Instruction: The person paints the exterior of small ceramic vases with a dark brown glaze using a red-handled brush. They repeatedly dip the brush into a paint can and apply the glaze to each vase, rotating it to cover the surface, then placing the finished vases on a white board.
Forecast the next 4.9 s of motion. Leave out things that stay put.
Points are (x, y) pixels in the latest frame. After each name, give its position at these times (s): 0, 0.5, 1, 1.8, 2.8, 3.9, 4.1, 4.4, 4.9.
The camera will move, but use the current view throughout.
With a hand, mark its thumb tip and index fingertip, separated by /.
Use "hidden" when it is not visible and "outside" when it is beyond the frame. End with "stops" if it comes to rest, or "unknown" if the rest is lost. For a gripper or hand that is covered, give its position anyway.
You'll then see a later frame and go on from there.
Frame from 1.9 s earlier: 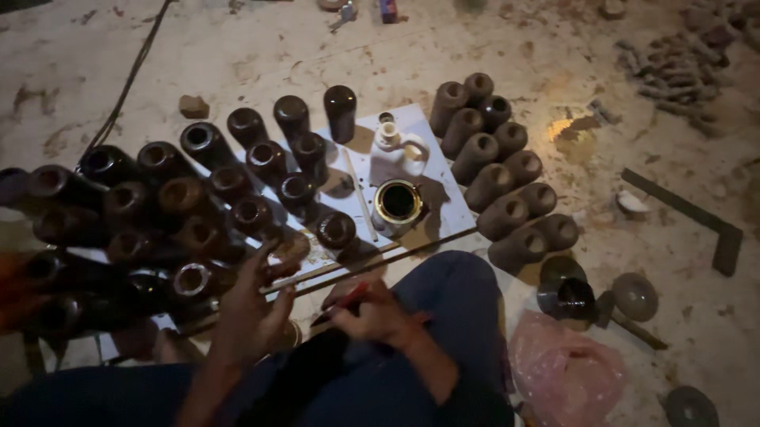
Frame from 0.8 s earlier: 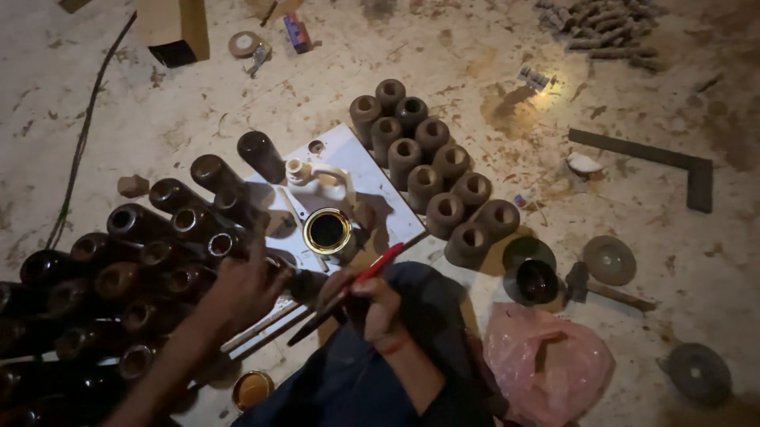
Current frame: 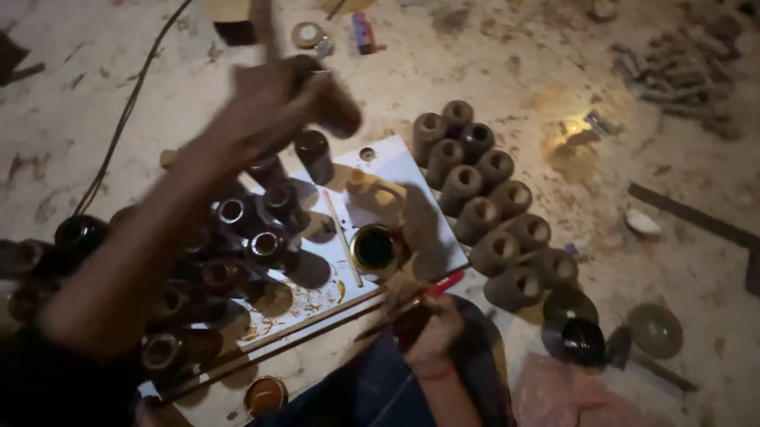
red-handled paintbrush: (413, 305) (423, 304) (411, 309) (408, 293) (403, 287) (403, 292) (400, 294) (394, 304) (416, 298)
small glossy dark brown vase: (327, 102) (354, 154) (357, 161) (355, 141) stops
left hand: (332, 75)/(331, 91) (385, 120)/(348, 62) (397, 134)/(373, 68) (321, 173)/(320, 130) (306, 373)/(305, 344) (293, 354)/(292, 329) (286, 354)/(286, 327) (267, 358)/(268, 330) (283, 354)/(287, 324)
right hand: (436, 291)/(407, 287) (440, 299)/(412, 302) (431, 304)/(405, 308) (417, 289)/(389, 288) (410, 263)/(385, 260) (412, 251)/(384, 255) (410, 254)/(378, 261) (409, 259)/(373, 263) (435, 260)/(402, 258)

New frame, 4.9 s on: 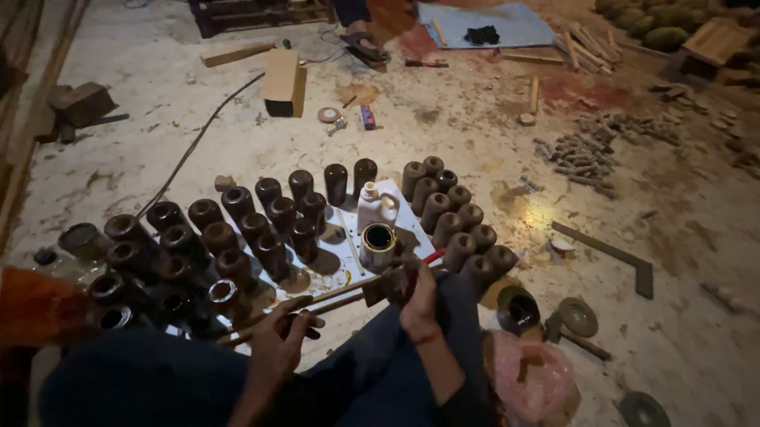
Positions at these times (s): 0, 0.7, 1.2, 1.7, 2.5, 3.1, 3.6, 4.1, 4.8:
red-handled paintbrush: (406, 272) (421, 251) (378, 275) (372, 278) (328, 297) (338, 284) (346, 274) (405, 254) (412, 242)
small tan-brown vase: (412, 179) (412, 179) (412, 179) (412, 179) (412, 179) (413, 188) (332, 181) (311, 316) (334, 371)
left hand: (311, 307)/(312, 291) (304, 348)/(309, 333) (293, 356)/(296, 343) (300, 358)/(301, 341) (388, 195)/(390, 176) (417, 194)/(417, 187) (312, 175)/(305, 161) (286, 321)/(284, 319) (324, 339)/(343, 353)
right hand: (419, 245)/(398, 243) (447, 234)/(423, 232) (376, 265)/(360, 281) (368, 269)/(353, 285) (311, 286)/(317, 313) (311, 301)/(317, 320) (335, 277)/(328, 277) (404, 250)/(398, 249) (397, 243)/(401, 240)

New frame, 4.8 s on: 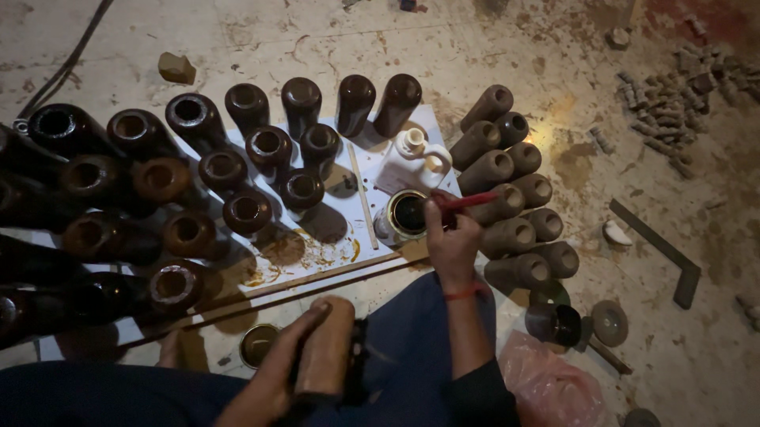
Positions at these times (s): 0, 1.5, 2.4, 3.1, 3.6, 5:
red-handled paintbrush: (451, 205) (383, 306) (400, 267) (386, 322) (376, 316) (400, 310)
small tan-brown vase: (325, 348) (301, 286) (309, 285) (314, 286) stops
left hand: (317, 311)/(336, 318) (323, 306)/(276, 263) (319, 305)/(289, 266) (321, 313)/(299, 262) (323, 315)/(305, 264) (313, 309)/(297, 266)
right hand: (431, 203)/(435, 197) (358, 287)/(349, 290) (389, 269)/(380, 261) (371, 320)/(351, 299) (361, 320)/(351, 308) (383, 298)/(368, 291)

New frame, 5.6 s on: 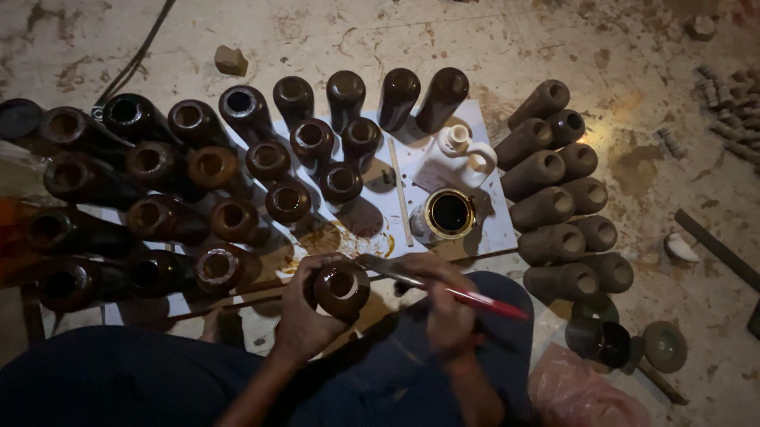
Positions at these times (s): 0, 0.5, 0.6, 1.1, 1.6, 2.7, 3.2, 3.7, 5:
red-handled paintbrush: (442, 288) (441, 315) (447, 305) (420, 317) (437, 285) (410, 354) (500, 225) (515, 211) (485, 206)
small tan-brown vase: (340, 289) (331, 287) (332, 284) (327, 283) (332, 282) (344, 279) (354, 253) (361, 234) hidden
left hand: (362, 312)/(335, 263) (359, 320)/(334, 263) (357, 319)/(334, 264) (355, 315)/(331, 260) (355, 316)/(333, 264) (347, 301)/(325, 258) (381, 275)/(346, 230) (378, 256)/(354, 215) (380, 260)/(386, 202)
right hand: (438, 288)/(412, 272) (434, 309)/(404, 301) (439, 294)/(413, 283) (407, 319)/(390, 303) (423, 278)/(404, 266) (390, 335)/(383, 326) (512, 224)/(493, 209) (503, 207)/(502, 196) (473, 203)/(475, 204)

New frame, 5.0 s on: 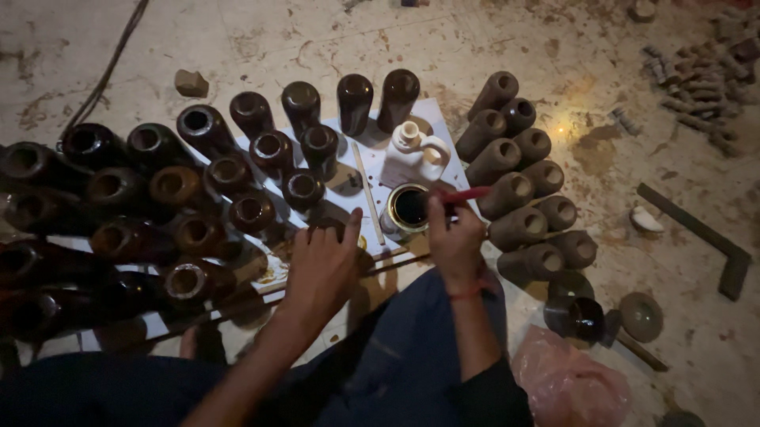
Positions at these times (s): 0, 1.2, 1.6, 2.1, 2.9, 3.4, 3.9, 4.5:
red-handled paintbrush: (449, 199) (398, 239) (342, 319) (378, 275) (346, 328) (406, 229) (402, 237) (398, 253)
left hand: (353, 262)/(352, 205) (287, 287)/(278, 275) (294, 292)/(286, 274) (311, 294)/(298, 282) (298, 295)/(295, 277) (307, 289)/(292, 268) (302, 289)/(285, 274) (313, 296)/(296, 278)
right hand: (436, 198)/(440, 199) (392, 235)/(386, 239) (331, 310)/(332, 295) (363, 270)/(358, 265) (339, 327)/(339, 311) (395, 235)/(401, 236) (388, 237)/(391, 229) (375, 260)/(376, 249)

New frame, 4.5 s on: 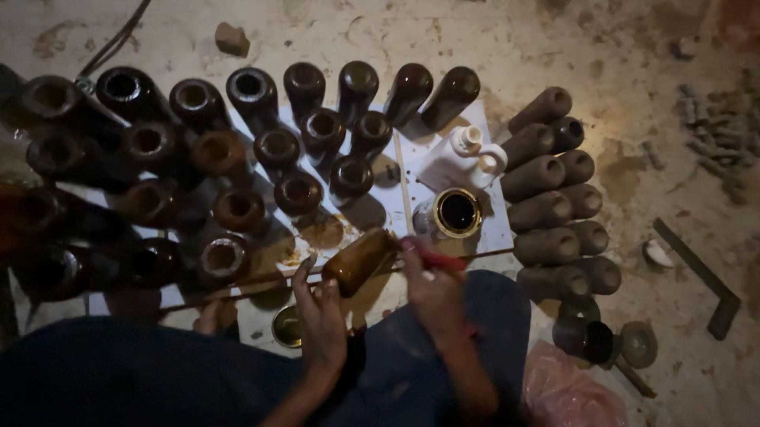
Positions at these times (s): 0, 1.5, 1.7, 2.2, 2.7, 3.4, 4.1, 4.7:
red-handled paintbrush: (424, 253) (373, 326) (422, 296) (400, 324) (408, 311) (517, 203) (532, 219) (441, 258)
small tan-brown vase: (359, 261) (352, 255) (352, 252) (351, 252) (352, 252) (364, 254) (371, 256) (374, 256)
left hand: (330, 283)/(312, 262) (293, 272)/(306, 263) (293, 269)/(307, 264) (289, 275)/(301, 264) (292, 270)/(300, 260) (379, 310)/(336, 252) (382, 318)/(351, 256) (383, 321)/(350, 258)
right hand: (400, 256)/(402, 245) (366, 317)/(371, 300) (400, 302)/(403, 284) (378, 307)/(378, 293) (396, 305)/(392, 292) (493, 202)/(501, 200) (530, 214)/(513, 222) (427, 260)/(424, 246)

